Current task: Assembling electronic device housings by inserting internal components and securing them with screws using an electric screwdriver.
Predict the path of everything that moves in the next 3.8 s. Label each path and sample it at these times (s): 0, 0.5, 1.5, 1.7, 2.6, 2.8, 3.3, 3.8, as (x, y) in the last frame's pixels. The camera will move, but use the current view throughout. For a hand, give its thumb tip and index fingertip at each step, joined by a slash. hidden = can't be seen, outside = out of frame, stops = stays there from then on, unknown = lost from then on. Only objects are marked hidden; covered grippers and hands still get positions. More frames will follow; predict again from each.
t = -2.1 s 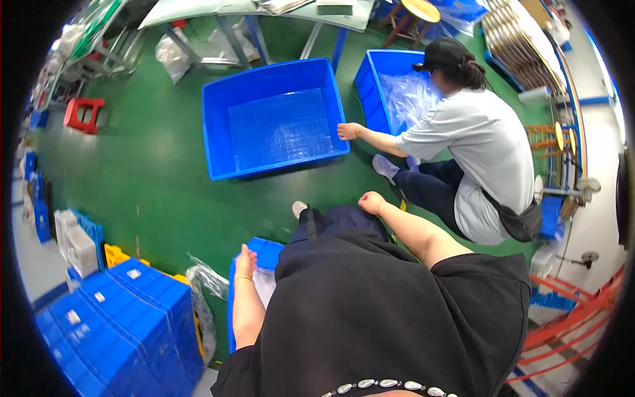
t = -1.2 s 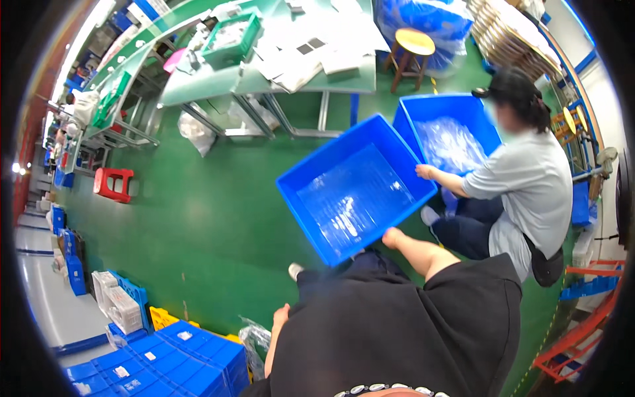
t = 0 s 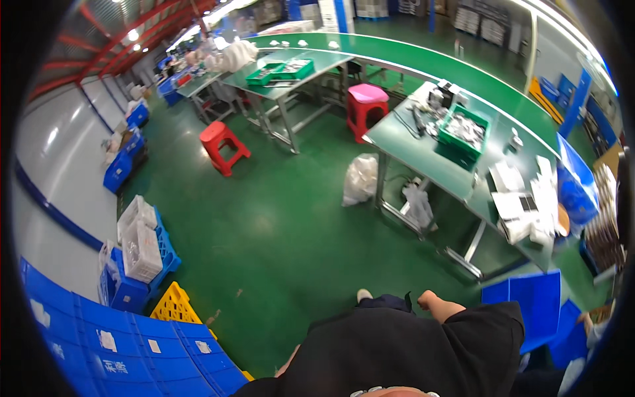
left hand: (305, 329)/(305, 336) (287, 294)/(288, 299) (278, 174)/(281, 176) (288, 156)/(283, 162) (323, 113)/(327, 119) (336, 109)/(338, 115) (362, 105)/(367, 111) (358, 123)/(359, 127)
right hand: (422, 308)/(421, 308) (361, 238)/(361, 241) (318, 176)/(324, 183) (319, 167)/(324, 176) (339, 129)/(339, 135) (353, 128)/(351, 132) (368, 136)/(367, 140) (369, 132)/(362, 138)

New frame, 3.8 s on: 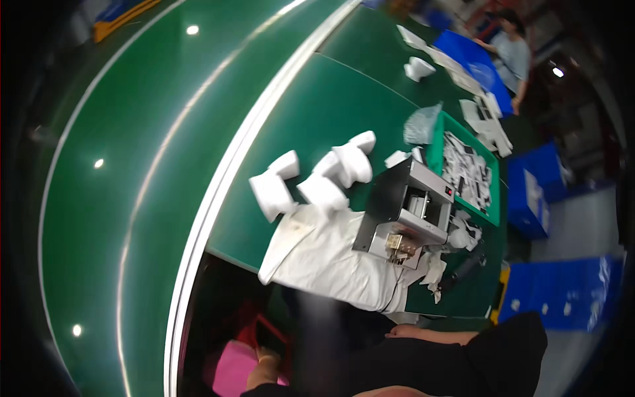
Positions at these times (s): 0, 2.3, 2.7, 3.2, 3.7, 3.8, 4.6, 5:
left hand: (279, 357)/(276, 350) (277, 257)/(274, 258) unknown
right hand: (383, 337)/(393, 339) (326, 298)/(332, 295) (340, 295)/(348, 285) (343, 298)/(351, 288) (344, 300)/(351, 291) (346, 302)/(354, 294) (317, 298)/(320, 289) (304, 253)/(304, 244)

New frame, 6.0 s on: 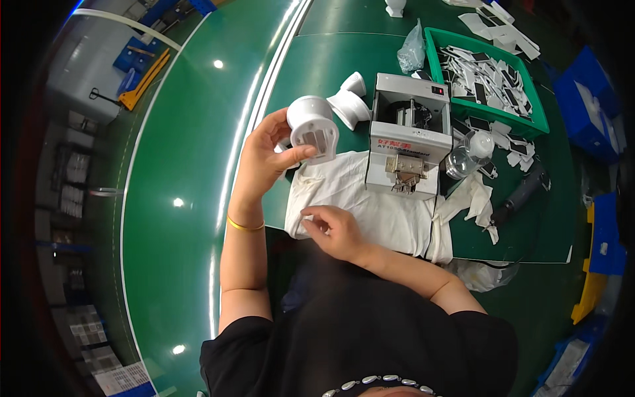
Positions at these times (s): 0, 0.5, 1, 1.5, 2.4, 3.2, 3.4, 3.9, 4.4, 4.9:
white plastic device housing: (313, 129) (322, 186) (360, 214) (380, 230) (380, 245) (381, 241) (378, 244) (382, 250) stops
white battery cover with black pad: hidden hidden hidden hidden (496, 198) (395, 246) (400, 241) (397, 256) (389, 251) (386, 253)
left hand: (315, 153)/(301, 113) (300, 187)/(312, 168) (355, 230)/(337, 185) (388, 258)/(372, 193) (383, 269)/(376, 210) (385, 268)/(375, 210) (383, 270)/(375, 213) (383, 271)/(380, 221) (385, 269)/(382, 214) (385, 269)/(383, 215)
right hand: (306, 223)/(306, 213) (342, 228)/(369, 182) (351, 240)/(382, 201) (458, 212)/(466, 202) (509, 198)/(513, 180) (412, 242)/(412, 230) (419, 232)/(418, 221) (416, 263)/(420, 260) (400, 240)/(399, 231) (395, 237)/(393, 231)

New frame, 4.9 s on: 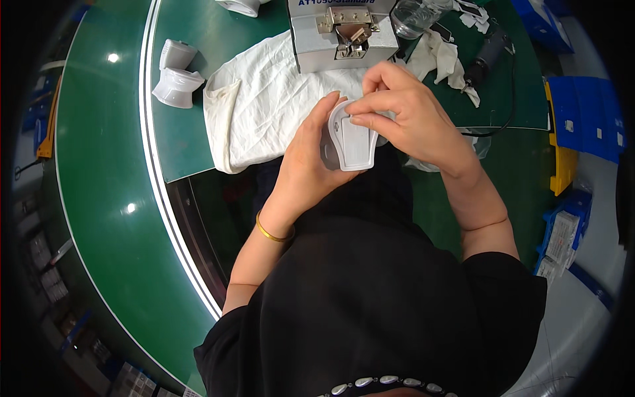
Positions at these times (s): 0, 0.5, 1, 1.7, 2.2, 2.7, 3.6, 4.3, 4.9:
white plastic device housing: (350, 136) (358, 149) (361, 145) (353, 130) (353, 129) (355, 129) stops
white battery cover with black pad: (356, 143) (360, 161) (365, 163) (357, 137) (358, 137) stops
small white wiping rag: (449, 65) (449, 65) (449, 65) (449, 64) (377, 158) (386, 138) (410, 170) (362, 184) (361, 192)
left hand: (360, 166)/(334, 96) (369, 179)/(335, 101) (363, 158)/(333, 101) (364, 160)/(338, 93) (363, 160)/(338, 95) (367, 163)/(335, 91) (368, 160)/(327, 85) (369, 157)/(331, 85) (371, 157)/(333, 86)
right hand: (360, 119)/(354, 112) (375, 141)/(360, 105) (375, 141)/(360, 106) (447, 60)/(449, 51) (378, 135)/(371, 126) (387, 119)/(381, 106) (406, 153)/(397, 147) (373, 155)/(372, 148) (373, 157)/(376, 151)

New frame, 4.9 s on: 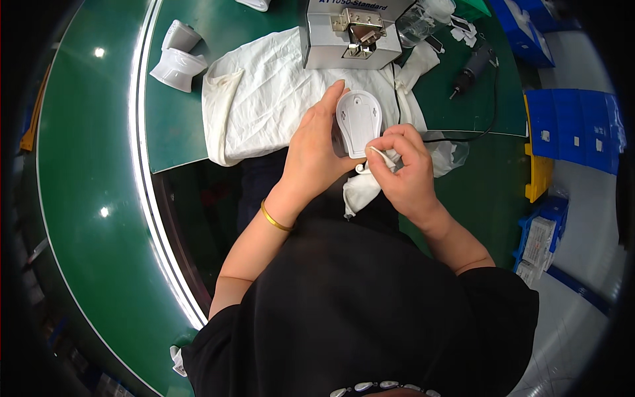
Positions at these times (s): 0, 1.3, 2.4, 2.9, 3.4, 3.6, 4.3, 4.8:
white plastic device housing: (358, 123) (358, 123) (353, 126) (351, 125) (350, 123) (353, 119) (365, 136) (345, 128)
white battery cover with black pad: (360, 130) (362, 129) (357, 131) (357, 131) (354, 126) (356, 118) (369, 143) (348, 134)
small white wiping rag: (363, 185) (368, 187) (385, 135) (385, 135) (373, 170) (357, 171) (433, 69) (433, 69)
dark corded electric screwdriver: (474, 66) (474, 66) (474, 66) (474, 66) (474, 66) (474, 66) (469, 70) (511, 66)
left hand: (367, 154)/(339, 83) (366, 152)/(341, 83) (365, 155)/(332, 79) (362, 156)/(329, 82) (357, 157)/(323, 80) (358, 156)/(326, 79) (365, 169)/(350, 87) (352, 162)/(338, 91)
right hand: (371, 154)/(374, 148) (373, 154)/(374, 149) (356, 94)/(356, 88) (359, 97)/(356, 92) (359, 139)/(364, 129) (353, 155)/(356, 145) (464, 51)/(472, 61) (524, 67)/(514, 38)

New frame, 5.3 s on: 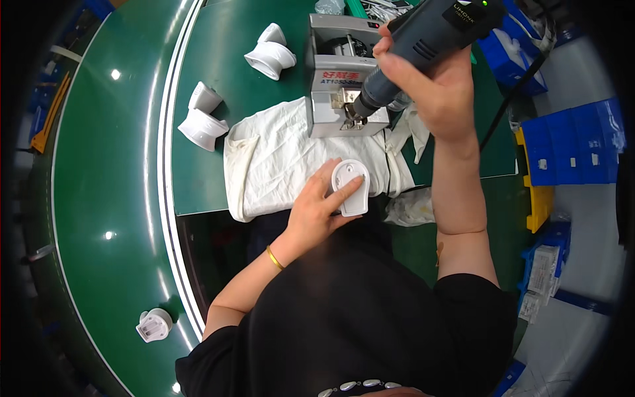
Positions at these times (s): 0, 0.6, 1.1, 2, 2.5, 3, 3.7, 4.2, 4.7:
white plastic device housing: (349, 187) (353, 186) (353, 188) (352, 189) (347, 184) (255, 117) outside stops
white plastic device housing: (154, 325) (154, 325) (154, 325) (154, 325) (154, 325) (154, 325) (154, 325) (154, 325) (152, 228)
dark corded electric screwdriver: (425, 44) (438, 62) (446, 134) (440, 143) (496, 111) (454, 114) (456, 127) (460, 120) (443, 143)
left hand: (350, 214)/(362, 179) (354, 212)/(362, 177) (352, 214)/(362, 178) (352, 216)/(360, 180) (346, 211)/(364, 193) (242, 141)/(228, 112) (259, 7)/(239, 5) (136, 190)/(112, 163) (144, 245)/(123, 214)
right hand: (395, 60)/(408, 13) (400, 48)/(404, 12) (395, 133)/(411, 81) (386, 141)/(398, 99) (494, 90)/(493, 79) (449, 102)/(450, 102) (452, 115)/(453, 113) (461, 102)/(464, 103) (443, 92)/(447, 90)

